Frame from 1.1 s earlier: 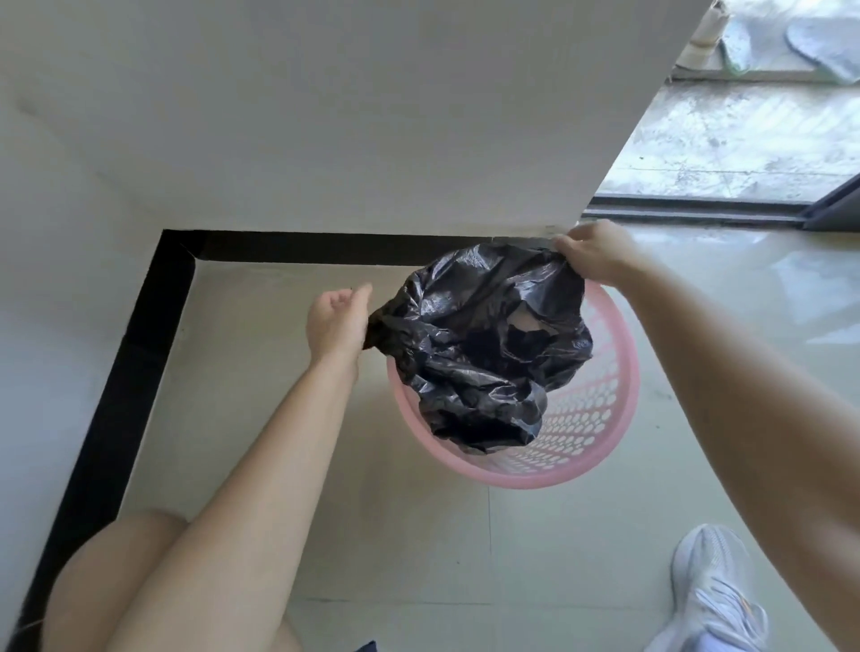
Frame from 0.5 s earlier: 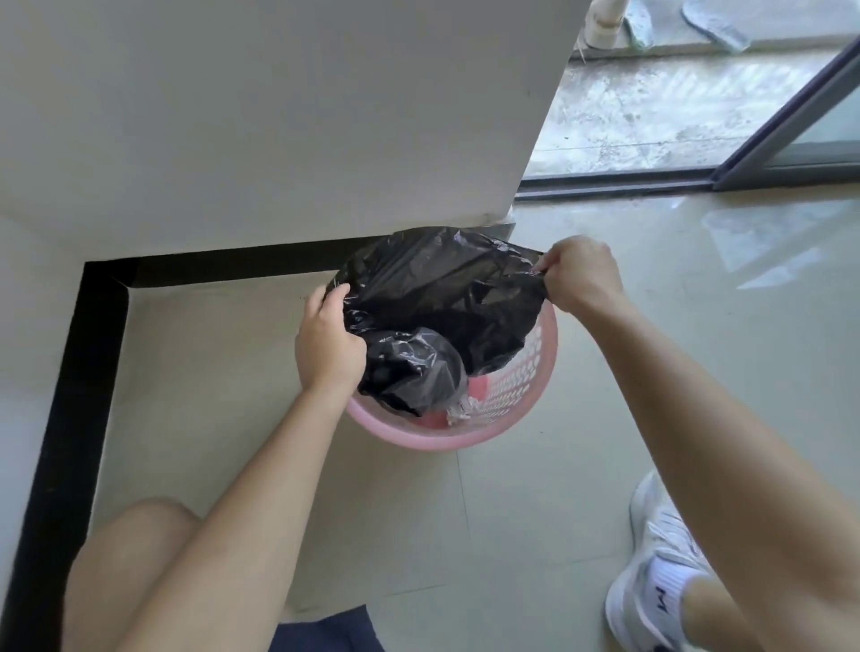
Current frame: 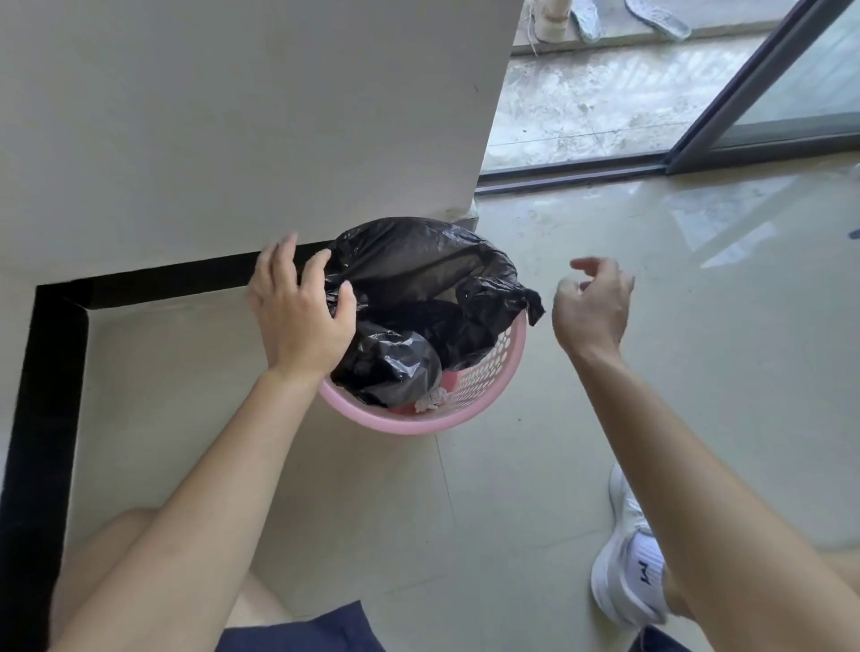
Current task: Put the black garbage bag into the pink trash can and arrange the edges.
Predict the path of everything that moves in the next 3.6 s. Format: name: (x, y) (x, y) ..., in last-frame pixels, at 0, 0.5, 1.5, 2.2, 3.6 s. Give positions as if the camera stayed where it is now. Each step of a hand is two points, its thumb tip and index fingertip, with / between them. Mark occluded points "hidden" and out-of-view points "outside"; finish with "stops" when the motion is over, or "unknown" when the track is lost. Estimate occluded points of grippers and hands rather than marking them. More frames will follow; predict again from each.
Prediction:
black garbage bag: (419, 307) (408, 313) (429, 326) (368, 346) (386, 310)
pink plastic trash can: (419, 333) (419, 333) (419, 333) (419, 333) (381, 321)
left hand: (337, 284)/(324, 258) (335, 380)/(351, 335) (369, 321)/(395, 289) (312, 453)/(303, 447) (295, 353)/(254, 296)
right hand: (575, 286)/(568, 263) (478, 337)/(464, 339) (514, 411)/(487, 421) (463, 441)/(459, 425) (485, 318)/(501, 270)

